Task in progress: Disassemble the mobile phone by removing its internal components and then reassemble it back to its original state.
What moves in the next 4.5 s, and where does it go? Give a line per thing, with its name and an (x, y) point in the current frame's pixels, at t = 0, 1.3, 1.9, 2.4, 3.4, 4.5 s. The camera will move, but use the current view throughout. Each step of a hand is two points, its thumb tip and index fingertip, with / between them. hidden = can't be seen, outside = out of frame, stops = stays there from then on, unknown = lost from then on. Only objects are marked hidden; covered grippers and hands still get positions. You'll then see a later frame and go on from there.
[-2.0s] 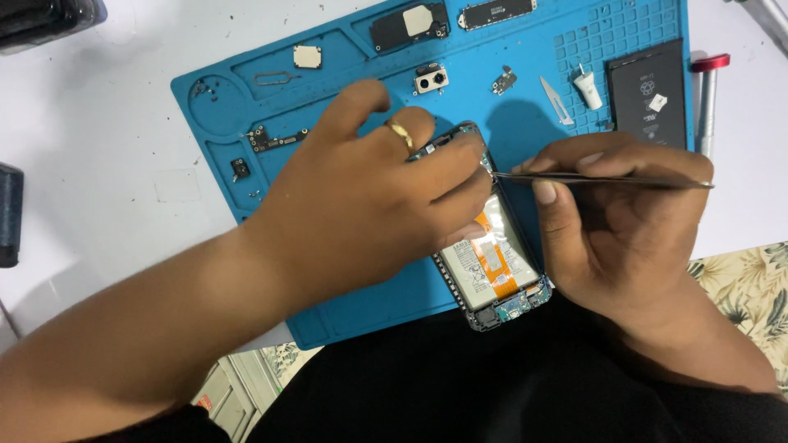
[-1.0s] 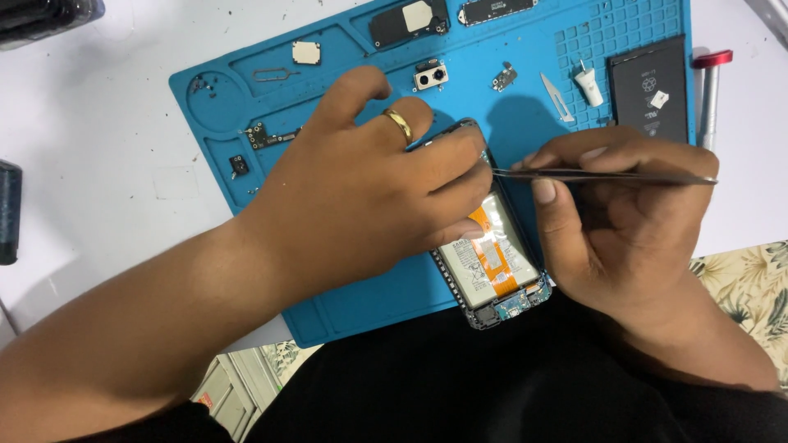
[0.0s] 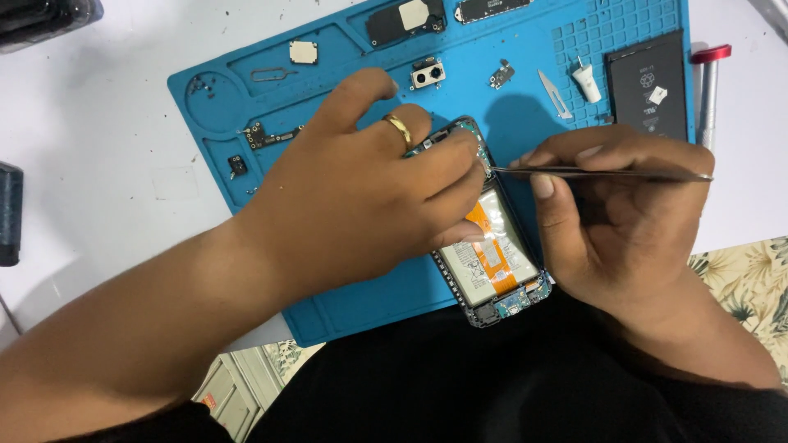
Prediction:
left hand: (476, 231)/(456, 170) (479, 212)/(456, 170) (477, 206)/(457, 171) (470, 221)/(455, 165) (449, 167)/(463, 162) (474, 220)/(458, 167)

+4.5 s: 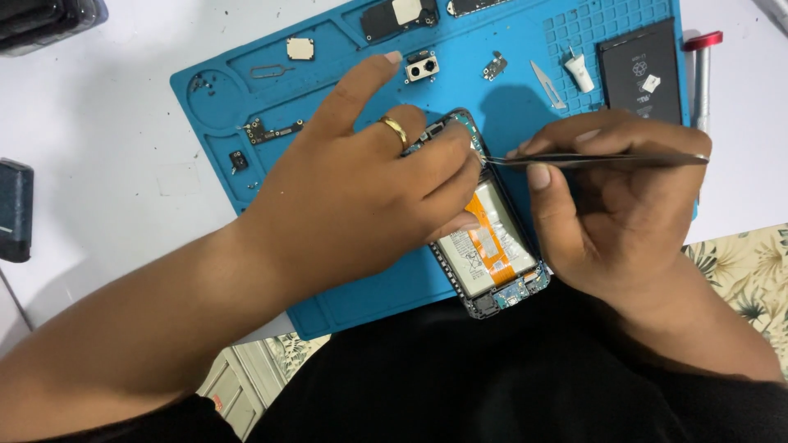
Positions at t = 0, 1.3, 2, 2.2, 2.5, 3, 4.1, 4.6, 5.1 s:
opened smartphone with orange flex cable: (475, 214) (462, 219) (463, 220) (462, 219) (463, 216) (461, 218) (440, 221) stops
curved metal tweezers: (598, 160) (509, 196) (543, 190) (540, 187) (503, 214) (534, 190) (454, 242) stops
left hand: (471, 213)/(453, 161) (459, 176)/(443, 168) (457, 168)/(437, 166) (448, 157)/(435, 166) (445, 154)/(434, 170) (441, 153)/(433, 165) (421, 181)/(435, 171) (406, 179)/(430, 171) (409, 187)/(429, 169)
right hand: (543, 168)/(598, 150) (505, 178)/(487, 163) (497, 182)/(485, 169) (494, 181)/(483, 171) (498, 203)/(482, 167) (489, 178)/(491, 178) (452, 236)/(439, 198) (454, 226)/(436, 199) (444, 229)/(427, 188)

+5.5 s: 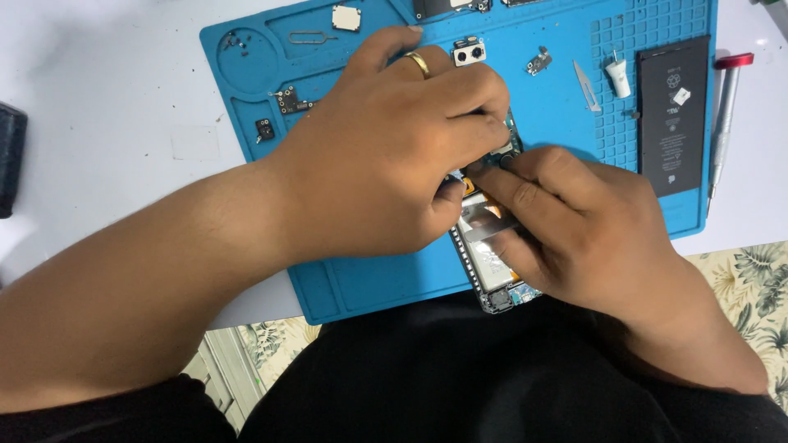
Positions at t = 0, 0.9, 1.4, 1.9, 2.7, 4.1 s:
opened smartphone with orange flex cable: (488, 208) (487, 206) (496, 215) (499, 204) (582, 192) (473, 219)
curved metal tweezers: (495, 229) (476, 223) (558, 232) (604, 300) (787, 248) (590, 85)
left hand: (455, 172)/(484, 153) (455, 178)/(487, 153) (461, 207)/(511, 157) (458, 247)/(537, 154) (481, 204)/(521, 26) (474, 119)/(482, 51)
right hand: (486, 213)/(480, 173) (487, 212)/(478, 185) (521, 258)/(548, 179) (546, 301)/(524, 301) (686, 225)/(700, 212) (577, 97)/(582, 71)

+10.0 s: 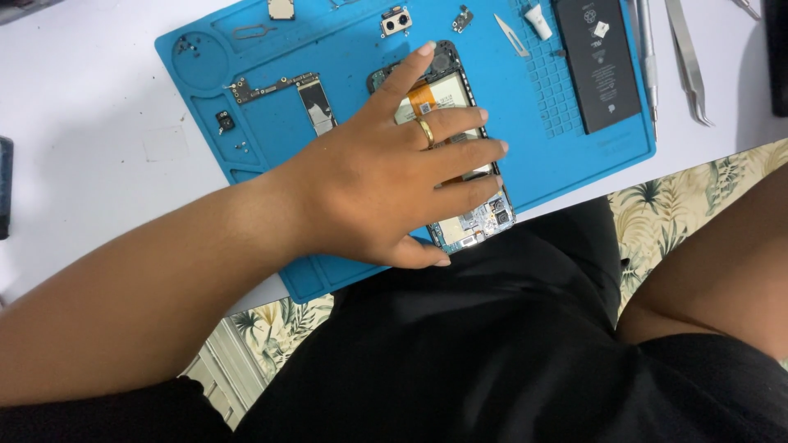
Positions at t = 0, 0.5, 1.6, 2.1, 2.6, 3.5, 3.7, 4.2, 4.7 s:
opened smartphone with orange flex cable: (442, 148) (439, 149) (429, 143) (431, 143) (443, 147) (451, 151) (458, 149) (499, 197) (487, 189)
tiny black phone component: hidden hidden (450, 241) (456, 234) (485, 242) (485, 242) hidden hidden hidden
left hand: (446, 262)/(494, 186) (443, 266)/(497, 188) (445, 248)/(487, 170) (445, 252)/(486, 171) (432, 252)/(488, 169) (441, 253)/(484, 154) (481, 261)/(506, 131) (412, 62)/(430, 72) (474, 200)/(487, 195)

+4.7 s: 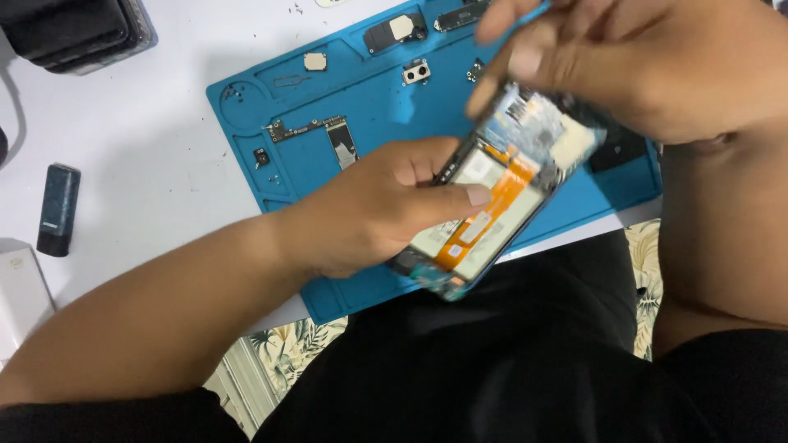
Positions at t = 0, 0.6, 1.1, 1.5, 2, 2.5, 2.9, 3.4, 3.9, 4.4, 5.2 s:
opened smartphone with orange flex cable: (496, 193) (469, 191) (468, 189) (467, 189) (470, 198) (467, 191) (469, 189) (466, 186) (468, 193) (456, 219) (457, 211)
tiny black phone component: hidden (485, 89) (483, 90) (477, 89) (491, 102) (482, 97) (629, 18) (575, 58) (557, 79) (507, 128) (505, 124)
left hand: (484, 200)/(497, 199) (469, 213)/(486, 159) (466, 211)/(480, 146) (463, 212)/(480, 141) (469, 215)/(481, 143) (466, 204)/(479, 138) (461, 207)/(475, 142) (458, 209)/(479, 140) (468, 210)/(477, 144) (453, 223)/(492, 162) (455, 221)/(487, 155)
right hand: (509, 48)/(479, 46) (485, 101)/(490, 72) (504, 86)/(505, 87) (485, 93)/(489, 84) (491, 100)/(506, 103) (486, 98)/(490, 96) (552, 81)/(571, 71) (579, 58)/(601, 35) (558, 66)/(569, 60) (517, 126)/(509, 123) (518, 126)/(503, 91)

